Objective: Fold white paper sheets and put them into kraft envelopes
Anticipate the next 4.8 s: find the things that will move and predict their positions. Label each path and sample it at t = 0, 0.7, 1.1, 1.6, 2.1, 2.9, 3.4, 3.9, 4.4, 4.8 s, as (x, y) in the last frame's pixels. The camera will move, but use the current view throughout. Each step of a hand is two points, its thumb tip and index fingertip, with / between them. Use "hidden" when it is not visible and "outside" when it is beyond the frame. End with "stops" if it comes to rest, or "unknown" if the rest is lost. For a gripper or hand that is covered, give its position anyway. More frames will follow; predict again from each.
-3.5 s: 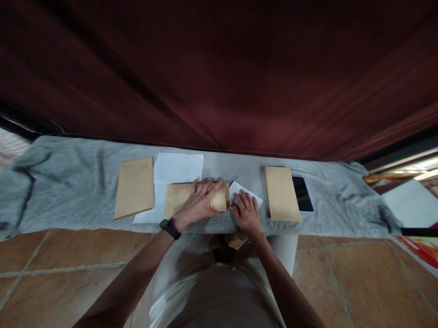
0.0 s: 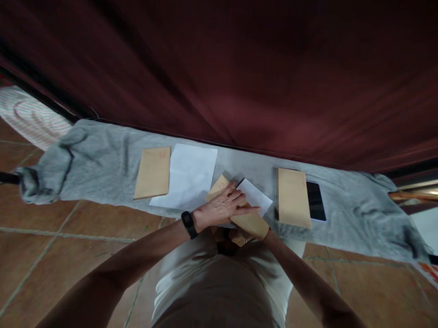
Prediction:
kraft envelope: (236, 209) (242, 229) (236, 229) (231, 220) (227, 214) (212, 201) (206, 200) stops
folded white paper: (255, 197) (255, 197) (255, 197) (255, 197) (255, 197) (255, 197) (252, 198) (250, 198) (253, 198) (261, 204)
left hand: (235, 216)/(260, 208) (233, 228)/(260, 226) (239, 240)/(266, 241) (234, 230)/(256, 223) (233, 228)/(256, 222) (225, 216)/(241, 195) (218, 209)/(229, 187) stops

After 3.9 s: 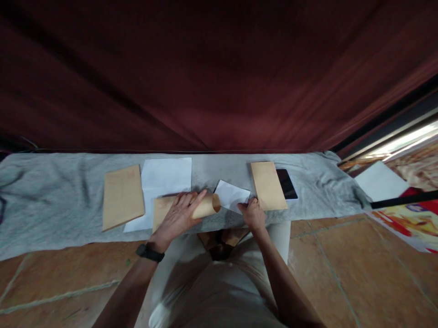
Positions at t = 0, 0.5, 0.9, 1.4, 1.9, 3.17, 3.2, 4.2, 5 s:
kraft envelope: (185, 210) (186, 210) (185, 209) (184, 209) (183, 208) (192, 209) (192, 209) (203, 207) (216, 192)
folded white paper: (232, 197) (234, 197) (242, 199) (236, 206) (233, 205) (230, 209) (230, 209) (231, 204) hidden
left hand: (200, 216)/(206, 192) (200, 216)/(206, 192) (201, 216)/(205, 192) (201, 217)/(206, 193) (201, 216)/(207, 193) (208, 223)/(213, 194) (209, 223)/(214, 194) (213, 220)/(223, 197) (213, 215)/(204, 204)
right hand: (241, 205)/(248, 204) (245, 205)/(245, 203) (255, 206)/(251, 205) (251, 209)/(247, 210) (249, 209)/(248, 216) (237, 209)/(239, 220) (237, 209)/(239, 220) (232, 209)/(228, 217) (241, 203)/(237, 208)

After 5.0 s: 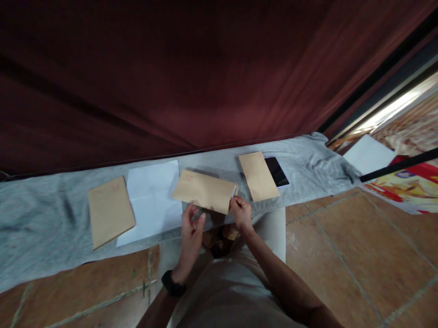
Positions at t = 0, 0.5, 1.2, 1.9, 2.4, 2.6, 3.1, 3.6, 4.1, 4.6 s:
kraft envelope: (205, 191) (205, 192) (208, 185) (214, 181) (213, 181) stops
left hand: (203, 215)/(194, 205) (221, 210)/(216, 211) (218, 206)/(215, 206) (211, 197)/(208, 194) (216, 207)/(209, 190) (215, 207)/(210, 193) (211, 207)/(209, 195) (219, 213)/(227, 202) (220, 213)/(226, 204) (214, 212)/(220, 203)

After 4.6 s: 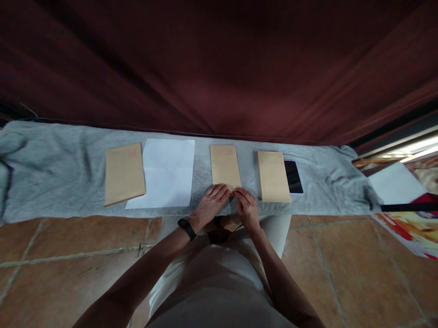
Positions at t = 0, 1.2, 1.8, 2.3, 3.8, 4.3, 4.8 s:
right hand: (240, 201)/(233, 193) (237, 191)/(234, 192) (237, 191)/(235, 190) (229, 200)/(226, 190) (225, 178)/(222, 166) (222, 171)/(223, 159) (221, 205)/(222, 191)

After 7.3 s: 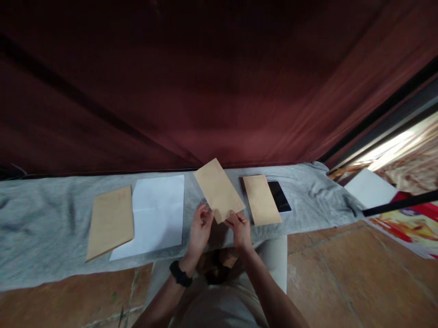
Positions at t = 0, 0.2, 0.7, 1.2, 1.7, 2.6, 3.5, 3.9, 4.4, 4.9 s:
kraft envelope: (219, 190) (220, 198) (218, 201) stops
left hand: (214, 212)/(208, 207) (217, 220)/(214, 215) (208, 224)/(208, 214) (221, 237)/(222, 224) (218, 244)/(217, 227) (216, 241)/(217, 227) (221, 241)/(222, 227) (221, 241)/(221, 226) (219, 241)/(216, 227) (219, 241)/(217, 227)
right hand: (230, 212)/(227, 216) (227, 217)/(227, 221) (227, 236)/(222, 225) (224, 239)/(218, 224) (230, 237)/(226, 223) (223, 240)/(220, 225) (231, 237)/(228, 222) (227, 237)/(224, 222) (233, 224)/(232, 213) (232, 220)/(231, 211)

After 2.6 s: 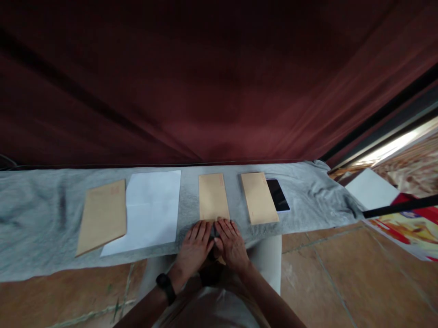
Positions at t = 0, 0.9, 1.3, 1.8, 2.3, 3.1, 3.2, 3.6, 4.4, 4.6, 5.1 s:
right hand: (217, 239)/(216, 224) (226, 236)/(223, 221) (222, 236)/(220, 221) (229, 223)/(228, 211) (228, 219)/(228, 209) (229, 218)/(228, 207) (229, 218)/(228, 207) (227, 218)/(228, 208) (228, 220)/(228, 209) (228, 220)/(228, 210) (214, 241)/(211, 227)

